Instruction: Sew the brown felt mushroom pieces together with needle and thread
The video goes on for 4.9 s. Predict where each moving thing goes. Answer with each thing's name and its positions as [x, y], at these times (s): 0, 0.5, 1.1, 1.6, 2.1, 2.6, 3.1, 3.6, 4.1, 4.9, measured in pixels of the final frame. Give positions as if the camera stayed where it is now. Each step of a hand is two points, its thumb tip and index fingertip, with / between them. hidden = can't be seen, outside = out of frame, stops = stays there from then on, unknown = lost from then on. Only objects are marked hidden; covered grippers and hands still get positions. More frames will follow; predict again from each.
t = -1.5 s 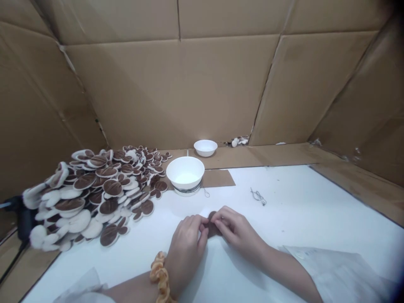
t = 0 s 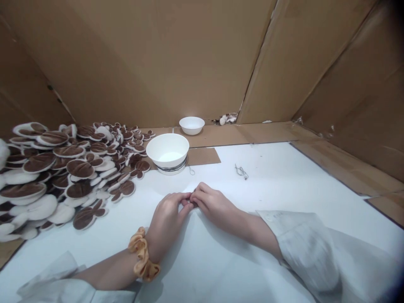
brown and white felt piece: [193, 201] [194, 200] [195, 198] [197, 197] [196, 200] [200, 198] [201, 198] [198, 196] [201, 197] [203, 196]
left hand: [190, 203]/[192, 197] [189, 202]/[192, 197] [190, 202]/[193, 197] [190, 202]/[195, 199] [190, 203]/[194, 201] [189, 203]/[194, 199] [191, 203]/[195, 199] [195, 203]/[196, 205] [193, 201]/[193, 207] [190, 195]/[193, 202]
right hand: [197, 199]/[194, 208] [198, 200]/[195, 208] [200, 198]/[197, 206] [202, 199]/[198, 206] [199, 199]/[196, 208] [210, 193]/[208, 203] [211, 196]/[209, 205] [200, 201]/[195, 208] [209, 198]/[204, 202] [215, 191]/[211, 198]

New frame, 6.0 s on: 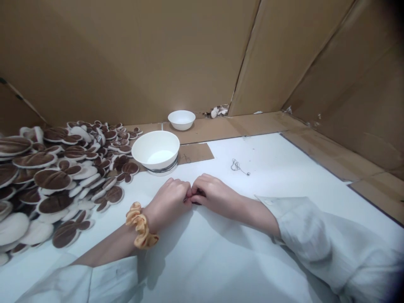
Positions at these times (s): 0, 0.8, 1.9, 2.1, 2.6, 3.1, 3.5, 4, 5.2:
right hand: [193, 197]/[193, 199] [199, 198]/[197, 203] [197, 200]/[196, 203] [198, 199]/[194, 201] [198, 198]/[200, 201] [200, 199]/[197, 195] [200, 198]/[193, 202] [200, 197]/[200, 203] [211, 184]/[207, 188]

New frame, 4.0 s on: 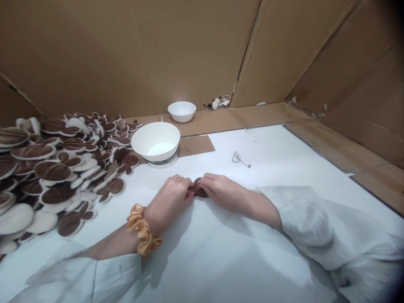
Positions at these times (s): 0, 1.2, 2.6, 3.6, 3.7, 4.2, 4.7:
sewing needle with thread: hidden hidden hidden [180, 170] [182, 170] [195, 183] hidden
left hand: [188, 189]/[190, 194] [194, 186]/[191, 189] [193, 186]/[190, 188] [178, 168]/[180, 171] [183, 173]/[184, 172] [194, 186]/[194, 185] [197, 188]/[192, 190]
right hand: [201, 189]/[200, 195] [212, 175]/[207, 180] [199, 187]/[197, 190] [193, 190]/[196, 189] [194, 188]/[196, 189] [200, 184]/[196, 189] [201, 185]/[201, 192]

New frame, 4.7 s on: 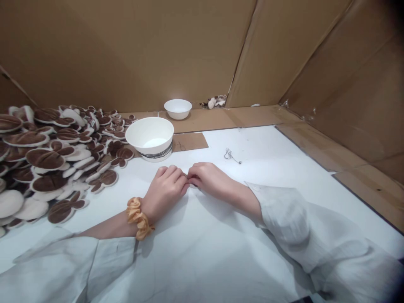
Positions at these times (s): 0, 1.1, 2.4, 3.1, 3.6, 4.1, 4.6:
brown and white felt piece: [189, 180] [198, 179] [176, 153] [152, 164] [151, 161] stops
sewing needle with thread: hidden hidden [161, 167] [146, 176] [158, 193] [175, 260] [164, 177]
left hand: [188, 181]/[184, 184] [180, 162]/[180, 147] [164, 166]/[154, 170] [146, 174]/[147, 192] [165, 205]/[160, 219] [183, 280]/[172, 265] [164, 172]/[168, 173]
right hand: [193, 179]/[193, 186] [202, 181]/[199, 186] [174, 160]/[172, 155] [153, 169]/[151, 167] [150, 163]/[148, 163] [155, 161]/[153, 161] [155, 163]/[151, 162]

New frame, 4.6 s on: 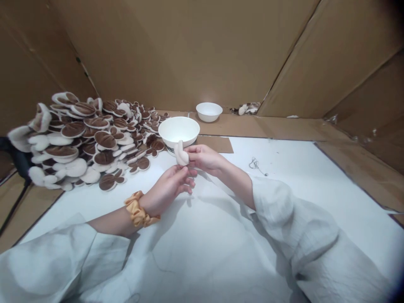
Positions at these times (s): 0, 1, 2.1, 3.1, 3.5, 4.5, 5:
brown and white felt piece: [182, 155] [185, 163] [178, 182] [180, 164] [180, 163] [179, 176] [170, 184]
sewing needle with thread: [189, 172] [168, 172] hidden [175, 179] [179, 185] hidden hidden
left hand: [191, 167]/[193, 169] [166, 177]/[168, 180] [171, 179]/[176, 179] [171, 178]/[172, 183] [175, 184]/[179, 191] [176, 181]/[179, 186] [172, 178]/[170, 182]
right hand: [183, 158]/[180, 156] [184, 166]/[180, 163] [181, 180]/[179, 184] [185, 166]/[184, 170] [186, 168]/[184, 172] [179, 176]/[182, 180] [175, 185]/[175, 184]

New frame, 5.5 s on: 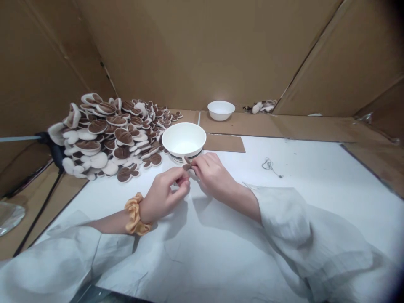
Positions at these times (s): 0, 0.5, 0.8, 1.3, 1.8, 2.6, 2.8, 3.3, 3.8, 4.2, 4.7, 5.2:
brown and white felt piece: [188, 165] [182, 187] [182, 183] [188, 167] [192, 167] [195, 166] [197, 164] [195, 168] [197, 169] [199, 166] [216, 158] [228, 158]
sewing needle with thread: hidden hidden hidden hidden hidden hidden hidden hidden hidden hidden [207, 168] [217, 167]
left hand: [187, 181]/[186, 187] [180, 176]/[180, 183] [188, 176]/[185, 180] [190, 171]/[191, 170] [191, 172]/[191, 172] [193, 173]/[193, 178] [191, 173]/[189, 180] [189, 170]/[188, 182] [191, 172]/[190, 183] [196, 172]/[194, 176] [208, 172]/[208, 175] [217, 170]/[217, 174]
right hand: [194, 166]/[192, 170] [185, 191]/[187, 190] [188, 186]/[184, 185] [192, 172]/[193, 173] [186, 174]/[191, 171] [191, 165]/[201, 165] [194, 163]/[203, 163] [189, 172]/[197, 165] [193, 175]/[198, 167] [194, 167]/[202, 158] [211, 161]/[219, 157] [225, 162]/[232, 156]

